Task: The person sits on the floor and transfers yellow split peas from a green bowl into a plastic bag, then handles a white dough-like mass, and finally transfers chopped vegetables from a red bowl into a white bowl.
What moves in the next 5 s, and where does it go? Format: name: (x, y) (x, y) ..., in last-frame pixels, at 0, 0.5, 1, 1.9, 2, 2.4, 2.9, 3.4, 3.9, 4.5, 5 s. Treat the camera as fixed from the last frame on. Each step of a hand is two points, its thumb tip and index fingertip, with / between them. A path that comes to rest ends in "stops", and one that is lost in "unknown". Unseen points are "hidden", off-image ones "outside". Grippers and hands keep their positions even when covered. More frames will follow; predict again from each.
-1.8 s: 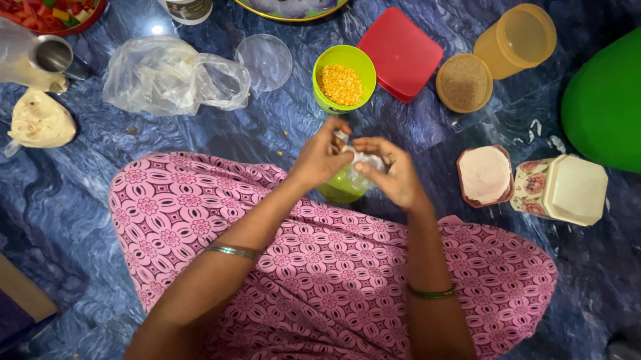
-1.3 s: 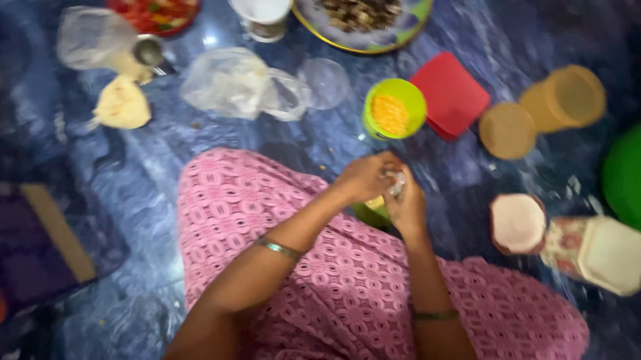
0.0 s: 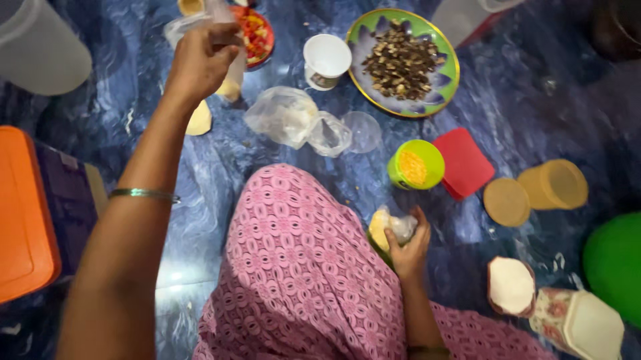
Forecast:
small plastic bag of yellow split peas: (389, 228) (397, 227) (409, 232) (417, 232) (413, 229) (445, 233) stops
clear plastic bag with a little pale flour: (225, 62) (388, 154) (391, 167) (398, 164) (403, 164) (425, 194) (420, 203) (420, 216) (415, 210) (396, 191) (416, 211)
left hand: (237, 48)/(234, 27) (376, 169)/(391, 159) (384, 189)/(393, 170) (407, 202)/(407, 192) (411, 202)/(417, 194) (420, 218)/(424, 217) (406, 228)/(415, 225) (404, 213)/(405, 174) (397, 218)/(378, 217) (404, 192)/(410, 191) (418, 237)/(420, 232)
right hand: (386, 228)/(417, 208) (408, 226)/(426, 212) (395, 232)/(428, 215) (401, 231)/(414, 212) (393, 231)/(404, 217) (463, 224)/(467, 206) (452, 228)/(450, 214) (448, 220)/(458, 218) (447, 216)/(443, 199) (417, 221)/(419, 216) (423, 214)/(431, 221)

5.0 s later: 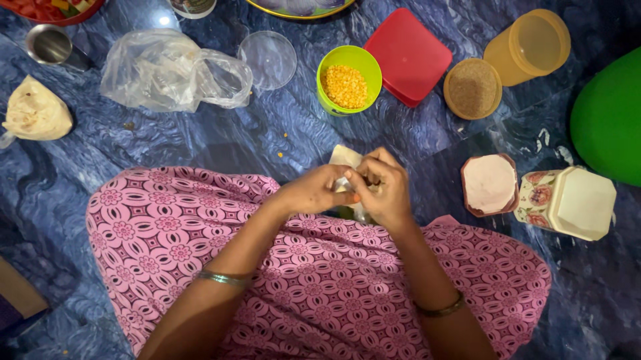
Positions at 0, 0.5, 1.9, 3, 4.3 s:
clear plastic bag with a little pale flour: (346, 165) (346, 191) (350, 197) (340, 164) (357, 171)
left hand: (352, 199)/(356, 189) (340, 183)/(339, 166) (351, 192)/(345, 174) (346, 168)/(351, 174) (356, 170)/(351, 155)
right hand: (349, 172)/(360, 177) (345, 187)/(350, 153) (358, 179)/(362, 179) (349, 172)/(354, 158) (366, 163)/(368, 165)

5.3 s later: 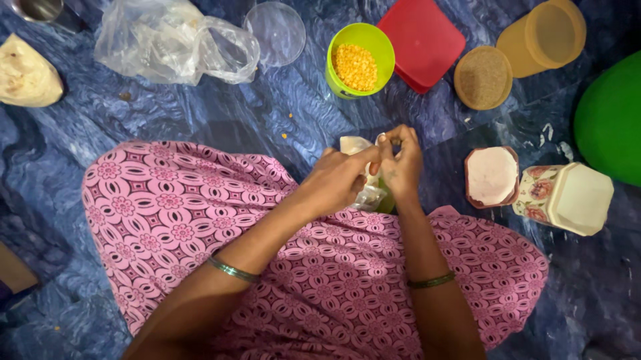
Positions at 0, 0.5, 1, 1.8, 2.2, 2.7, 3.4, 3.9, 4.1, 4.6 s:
small plastic bag of yellow split peas: (369, 194) (369, 194) (369, 194) (343, 170) (354, 144) (356, 144) (344, 154) (321, 159) (326, 155) (338, 160)
clear plastic bag with a little pale flour: (358, 150) (369, 138) (389, 47) (361, 57) stops
knotted bag full of cream-coloured flour: (28, 75) (28, 75) (28, 75) (28, 75) (28, 75) (28, 75) (28, 75) (28, 75) (21, 66) (156, 54)
left hand: (362, 178)/(374, 166) (342, 134)/(341, 111) (336, 100)/(324, 79) (333, 107)/(323, 85) (346, 124)/(339, 100) (349, 136)/(354, 135) (339, 137)/(337, 116) (48, 76)/outside (51, 103)/outside (129, 59)/(136, 59)
right hand: (383, 138)/(389, 143) (407, 127)/(398, 126) (444, 36)/(438, 38) (349, 186)/(339, 161) (375, 132)/(368, 121) (392, 124)/(385, 110) (368, 141)/(360, 128) (331, 176)/(318, 159) (337, 176)/(322, 158) (351, 162)/(338, 145)

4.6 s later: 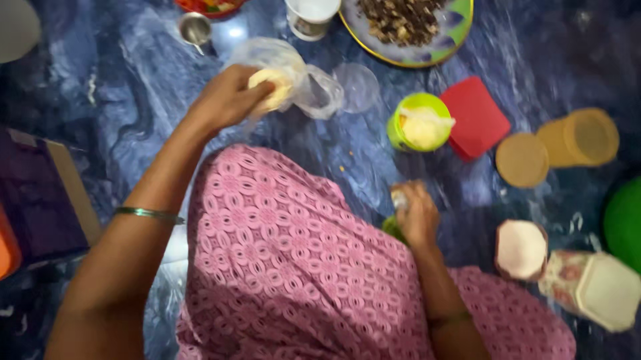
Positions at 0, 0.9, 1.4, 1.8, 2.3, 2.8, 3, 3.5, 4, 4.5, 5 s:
small plastic bag of yellow split peas: (400, 199) (447, 191) (448, 192) (452, 191) (427, 192) (424, 187) (411, 199) stops
knotted bag full of cream-coloured flour: (268, 90) (399, 171) (399, 170) (400, 171) (402, 171) (409, 163) (392, 170) stops
left hand: (270, 89)/(269, 90) (414, 169)/(411, 162) (406, 161)/(411, 161) (404, 171)/(407, 164) (412, 173)/(407, 150) (426, 169)/(430, 141) (405, 114)/(407, 86) (377, 116)/(379, 92) (365, 180)/(369, 151) (378, 167)/(390, 141) (183, 141)/(164, 130)
right hand: (403, 206)/(395, 190) (444, 189)/(452, 177) (458, 182)/(455, 185) (459, 179)/(462, 182) (414, 206)/(427, 181) (412, 209)/(420, 180) (412, 211)/(418, 181) (407, 214)/(407, 188) (407, 213)/(412, 186) (401, 221)/(406, 191) (367, 181)/(368, 153)

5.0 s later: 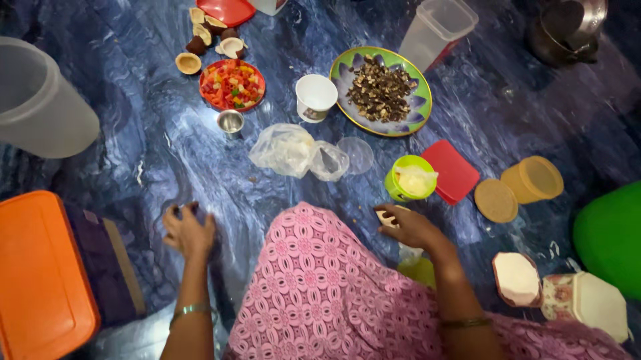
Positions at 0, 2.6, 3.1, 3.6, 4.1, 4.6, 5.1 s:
clear square plastic container: (268, 5) outside (212, 58) (147, 164) (164, 160) stops
red bowl of colourful chopped pieces: (232, 86) (232, 86) (232, 86) (232, 86) (232, 86) (232, 86) (231, 101)
right hand: (379, 231)/(375, 208) (317, 8)/(317, 1) (241, 95)/(231, 86) (176, 192)/(166, 183) (327, 197)/(322, 184) (264, 110)/(263, 108) (263, 104)/(266, 86)

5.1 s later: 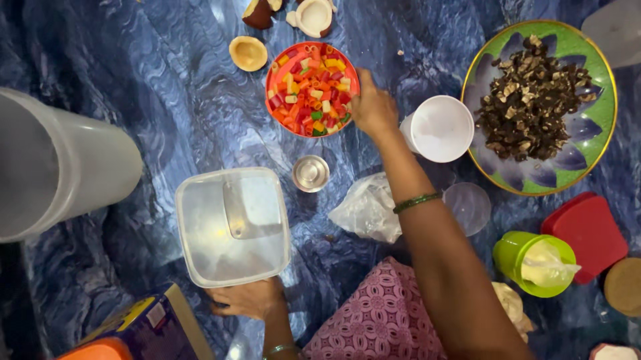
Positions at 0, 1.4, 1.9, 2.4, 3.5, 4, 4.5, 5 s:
red bowl of colourful chopped pieces: (312, 90) (564, 305) (574, 301) (556, 290) (553, 285) stops
dark blue box with orange lid: (140, 332) (140, 332) (140, 332) outside (234, 246) outside (542, 272) (519, 278)
left hand: (253, 253)/(212, 264) (249, 278)/(212, 275) (309, 299)/(288, 280) outside outside outside (595, 358)/(621, 329) outside/(572, 322)
right hand: (355, 100)/(362, 71) outside/(634, 347) (584, 344)/(602, 340) (558, 320)/(585, 325) (592, 353)/(613, 354) (579, 333)/(589, 329) (563, 332)/(567, 327) (499, 321)/(510, 304)

